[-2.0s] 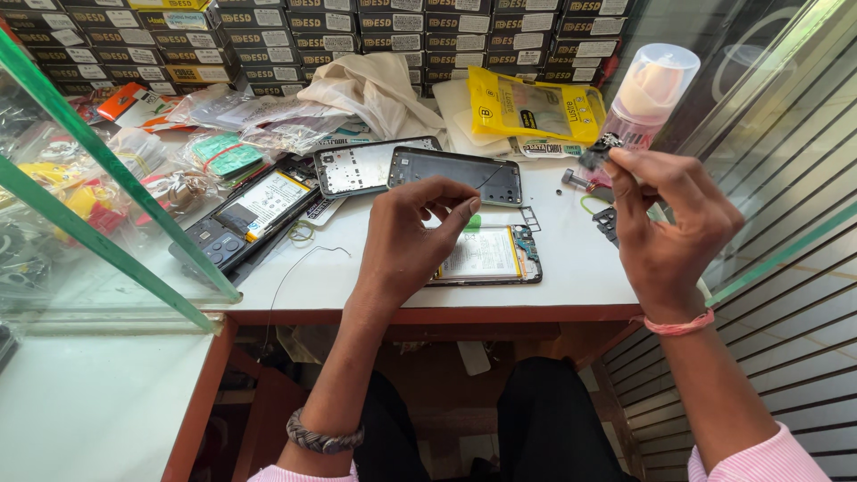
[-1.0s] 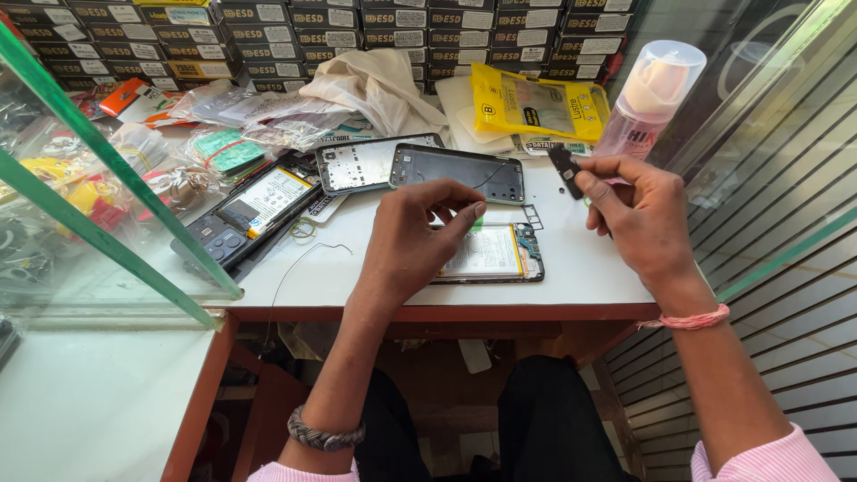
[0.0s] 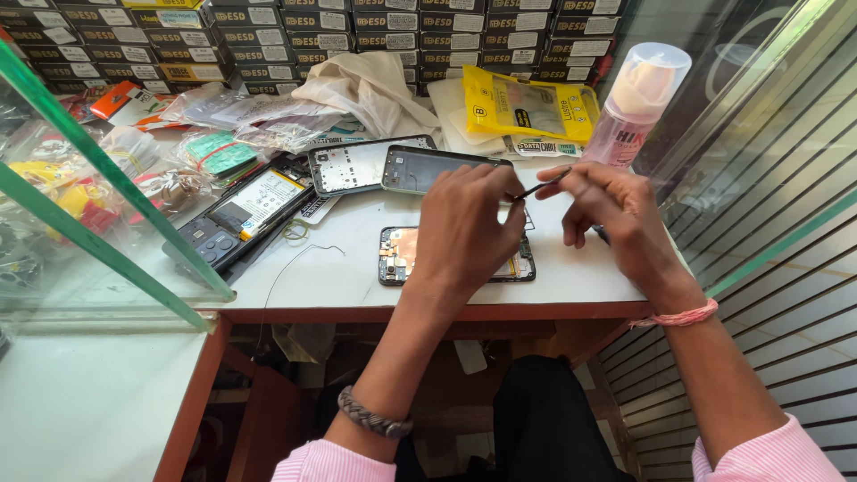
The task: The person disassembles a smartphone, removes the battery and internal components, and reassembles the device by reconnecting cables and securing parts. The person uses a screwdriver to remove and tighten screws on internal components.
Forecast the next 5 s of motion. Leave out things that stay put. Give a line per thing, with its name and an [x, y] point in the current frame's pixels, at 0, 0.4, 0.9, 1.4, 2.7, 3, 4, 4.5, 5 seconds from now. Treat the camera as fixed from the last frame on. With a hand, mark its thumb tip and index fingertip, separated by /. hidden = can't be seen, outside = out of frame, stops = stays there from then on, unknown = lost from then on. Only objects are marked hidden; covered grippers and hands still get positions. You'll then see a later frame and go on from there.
black phone speaker module: [541, 186] [558, 184] [564, 188] stops
left hand: [521, 205]/[514, 200] [539, 212]/[522, 182] [548, 215]/[533, 197] [550, 216]/[537, 204] [544, 211]/[536, 198] [537, 206]/[536, 194] [535, 206]/[530, 195] [524, 202]/[529, 194] [539, 209]/[528, 198]
right hand: [567, 188]/[549, 183] [571, 186]/[559, 182] [571, 190]/[557, 178] [564, 196]/[555, 191] [561, 200]/[555, 187] [561, 199]/[557, 189] [567, 193]/[565, 187] stops

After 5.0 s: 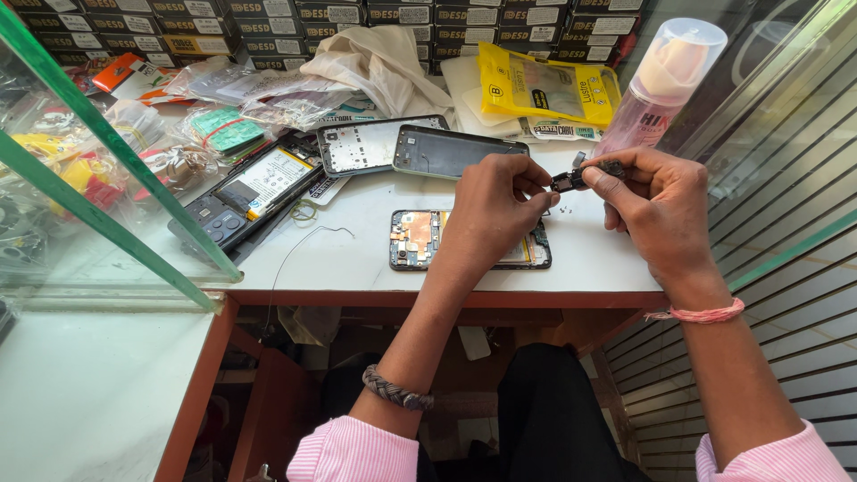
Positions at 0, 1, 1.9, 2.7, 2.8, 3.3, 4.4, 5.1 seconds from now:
left hand: [556, 194]/[545, 183] [547, 198]/[529, 193] [532, 199]/[525, 191] [534, 199]/[528, 191] [532, 198]/[527, 191] [538, 198]/[530, 183] [549, 178]/[539, 172] [560, 187]/[549, 166]
right hand: [590, 174]/[587, 171] [591, 167]/[590, 152] [589, 176]/[576, 158] [582, 173]/[571, 155] [589, 170]/[578, 151] [581, 175]/[578, 153] [593, 170]/[587, 153] [602, 166]/[598, 151]

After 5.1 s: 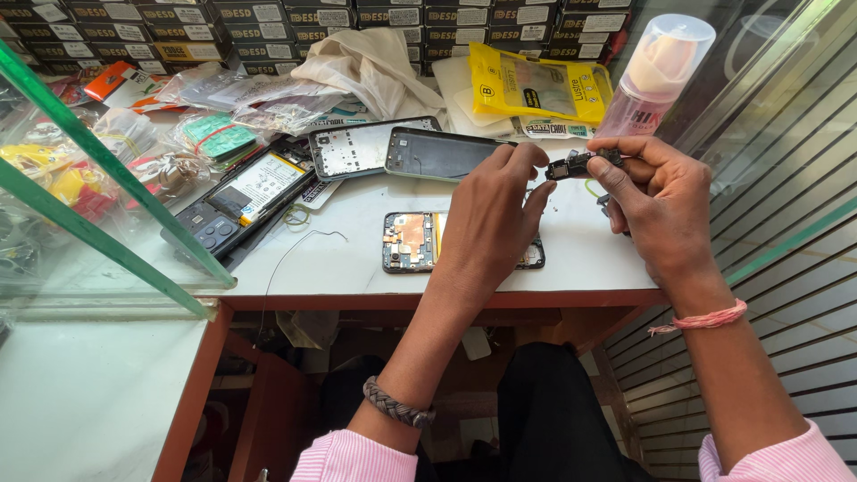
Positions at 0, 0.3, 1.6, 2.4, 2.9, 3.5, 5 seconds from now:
black phone speaker module: [578, 165] [566, 168] [540, 167] [536, 163] [535, 164] [533, 162] [512, 159]
gray precision screwdriver: hidden hidden [627, 164] [592, 177] [596, 178] [591, 176] [586, 189]
left hand: [551, 187]/[539, 165] [555, 184]/[545, 162] [536, 174]/[535, 167] [538, 172]/[537, 161] [537, 174]/[534, 161] [535, 169]/[534, 161] [503, 146]/[504, 150]
right hand: [592, 164]/[588, 149] [603, 156]/[597, 144] [602, 162]/[619, 148] [574, 179]/[573, 157] [591, 173]/[578, 161] [578, 182]/[576, 161] [577, 191]/[569, 174]

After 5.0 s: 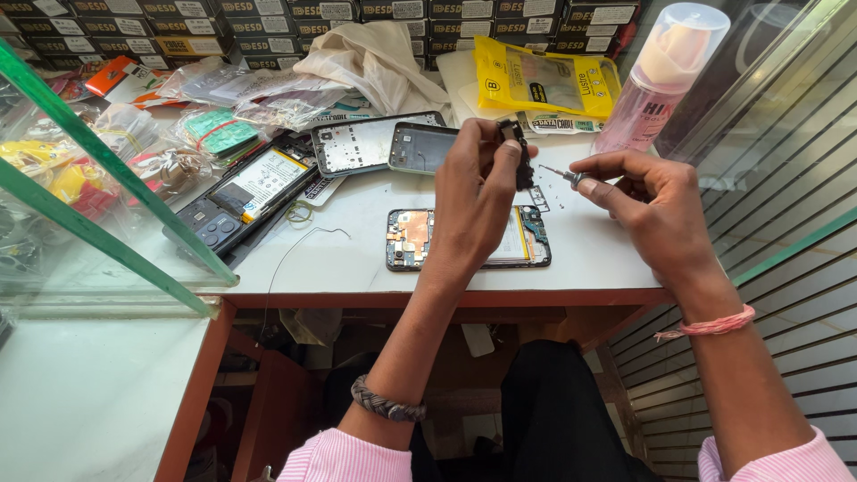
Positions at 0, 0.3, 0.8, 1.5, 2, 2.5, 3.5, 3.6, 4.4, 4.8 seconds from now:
black phone speaker module: [518, 154] [514, 154] [514, 155] [537, 151] [546, 163] [550, 169] [551, 173] [551, 173] [562, 186] [543, 163]
left hand: [509, 141]/[510, 145] [504, 139]/[508, 145] [506, 142]/[508, 148] [535, 156]/[536, 151] [547, 168]/[543, 159] [557, 173]/[548, 155] [559, 174]/[548, 157] [558, 174]/[548, 157] [565, 189]/[564, 167] [538, 157]/[534, 137]
right hand: [585, 187]/[576, 169] [597, 168]/[583, 156] [569, 181]/[553, 155] [594, 167]/[577, 121] [579, 183]/[560, 150] [570, 177]/[568, 150] [576, 177]/[573, 153] [578, 175]/[577, 153] [578, 169]/[590, 159] [575, 181]/[580, 175]

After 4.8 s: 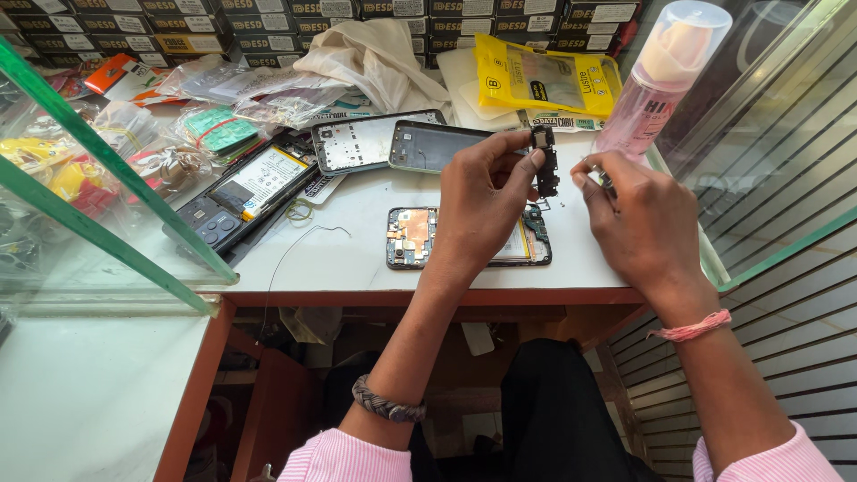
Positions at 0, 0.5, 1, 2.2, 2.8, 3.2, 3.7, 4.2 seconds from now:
black phone speaker module: [545, 161] [527, 143] [525, 142] [541, 175] [536, 226] stops
gray precision screwdriver: hidden [641, 161] [623, 178] hidden hidden hidden [656, 186] [656, 186]
left hand: [540, 155]/[537, 134] [521, 136]/[520, 125] [517, 139]/[514, 132] [534, 184]/[535, 167] [534, 256]/[537, 247] [477, 219]/[484, 202] [405, 190]/[426, 171] [396, 185]/[412, 166]
right hand: [577, 179]/[582, 173] [629, 166]/[617, 143] [612, 183]/[616, 152] [573, 182]/[579, 154] [564, 198]/[561, 186] [552, 228]/[541, 199] [540, 262]/[525, 216] [544, 247]/[533, 213]

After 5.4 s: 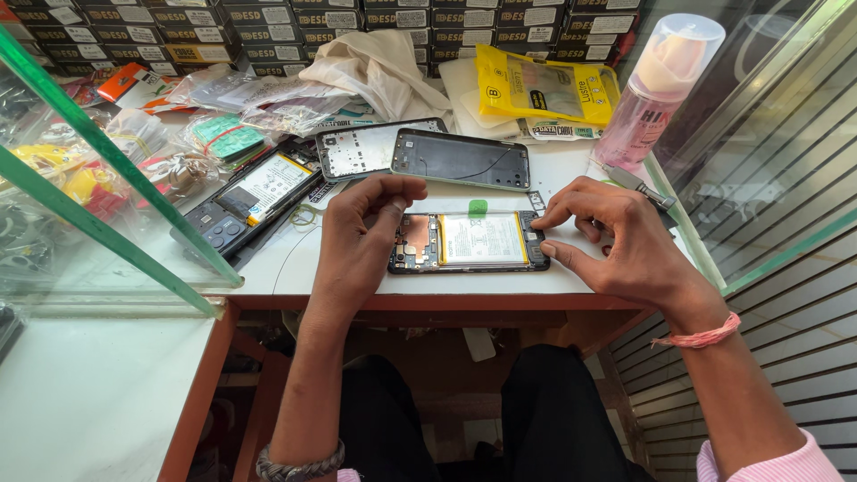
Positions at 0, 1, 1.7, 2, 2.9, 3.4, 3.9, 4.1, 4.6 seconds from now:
left hand: [401, 198]/[421, 184] [473, 278]/[455, 202] [475, 281]/[457, 205] [475, 280]/[455, 205] [477, 277]/[457, 206] [476, 280]/[455, 207] [477, 281]/[456, 208] [477, 279]/[458, 206] [478, 278]/[460, 201]
right hand: [543, 255]/[539, 231] [549, 253]/[530, 215] [546, 254]/[535, 226] [547, 247]/[531, 211] [547, 231]/[533, 190] [561, 247]/[548, 238] [562, 243]/[534, 218] [566, 243]/[527, 218] [574, 246]/[529, 221]

